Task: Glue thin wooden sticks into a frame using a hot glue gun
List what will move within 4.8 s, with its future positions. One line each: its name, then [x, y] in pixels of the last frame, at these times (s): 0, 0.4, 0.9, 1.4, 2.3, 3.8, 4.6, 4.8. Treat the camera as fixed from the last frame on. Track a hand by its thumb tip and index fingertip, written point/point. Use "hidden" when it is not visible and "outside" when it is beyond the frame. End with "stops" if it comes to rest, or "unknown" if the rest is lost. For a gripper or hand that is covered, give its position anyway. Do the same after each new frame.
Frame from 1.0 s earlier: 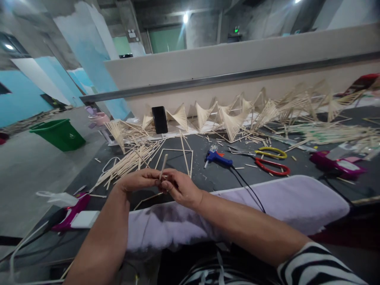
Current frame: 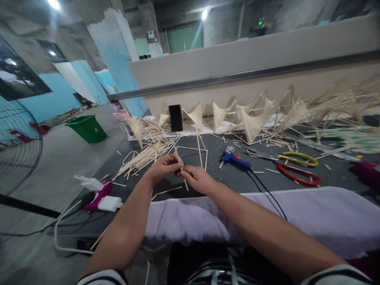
thin wooden stick: [181, 169] [141, 154] hidden hidden hidden hidden hidden hidden
thin wooden stick: hidden hidden hidden hidden [142, 144] [138, 124] [201, 162] [200, 162]
left hand: [183, 166]/[182, 167] [140, 143]/[143, 144] [146, 162]/[147, 159] [156, 158]/[154, 159] [146, 151]/[146, 151] [157, 136]/[154, 133] [203, 166]/[202, 163] [202, 165]/[201, 163]
right hand: [182, 174]/[178, 177] [180, 180]/[181, 182] [180, 183]/[181, 184] [180, 183]/[181, 185] [180, 183]/[182, 186] [233, 181]/[227, 180] [239, 164]/[236, 154] [237, 163]/[232, 151]

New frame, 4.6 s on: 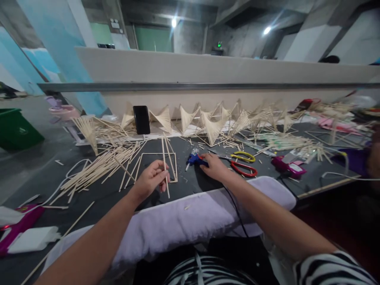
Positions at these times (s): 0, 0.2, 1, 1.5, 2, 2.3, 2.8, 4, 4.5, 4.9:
blue hot glue gun: [195, 160] [193, 159] [199, 160] [196, 159] [191, 162] [198, 159] [196, 168] [194, 169] [198, 161] [201, 160]
thin wooden stick: [166, 168] [164, 168] [159, 167] [158, 192] [152, 172] [150, 163] [148, 162] [147, 161] [149, 163] [151, 167]
left hand: [168, 172]/[167, 169] [166, 171]/[166, 169] [162, 168]/[163, 160] [165, 188]/[165, 186] [169, 174]/[173, 170] [158, 163]/[160, 163] [153, 160]/[157, 159] [153, 160]/[156, 159] [156, 164]/[158, 162] [163, 171]/[163, 171]
right hand: [202, 166]/[200, 157] [200, 165]/[196, 154] [197, 167]/[196, 166] [187, 167]/[188, 164] [182, 171]/[184, 171] [189, 168]/[190, 168] [189, 174]/[193, 177] [189, 174]/[192, 178] [193, 167]/[198, 166] [203, 167]/[206, 157]

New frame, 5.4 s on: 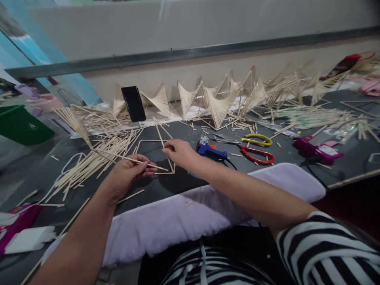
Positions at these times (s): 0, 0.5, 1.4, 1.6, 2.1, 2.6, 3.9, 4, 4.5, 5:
thin wooden stick: [128, 159] [131, 157] [131, 161] [131, 160] [131, 158] [131, 158] [139, 163] stops
left hand: [150, 163]/[150, 163] [156, 163]/[155, 162] [158, 167]/[159, 166] [158, 167]/[160, 165] [159, 167]/[163, 165] [160, 167]/[163, 166] stops
right hand: [163, 150]/[164, 151] [167, 152]/[169, 155] [169, 153]/[170, 155] [169, 155]/[170, 155] stops

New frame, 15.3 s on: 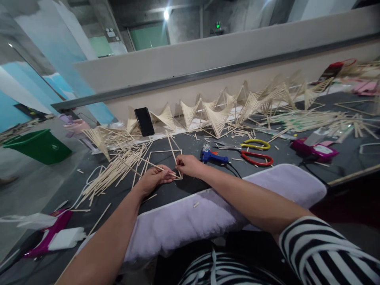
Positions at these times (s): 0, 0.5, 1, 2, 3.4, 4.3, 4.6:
right hand: [177, 168]/[177, 167] [179, 164]/[177, 164] [185, 175]/[182, 170] [183, 181]/[182, 176] [182, 181]/[183, 181] [182, 181]/[181, 177] [183, 181]/[180, 177]

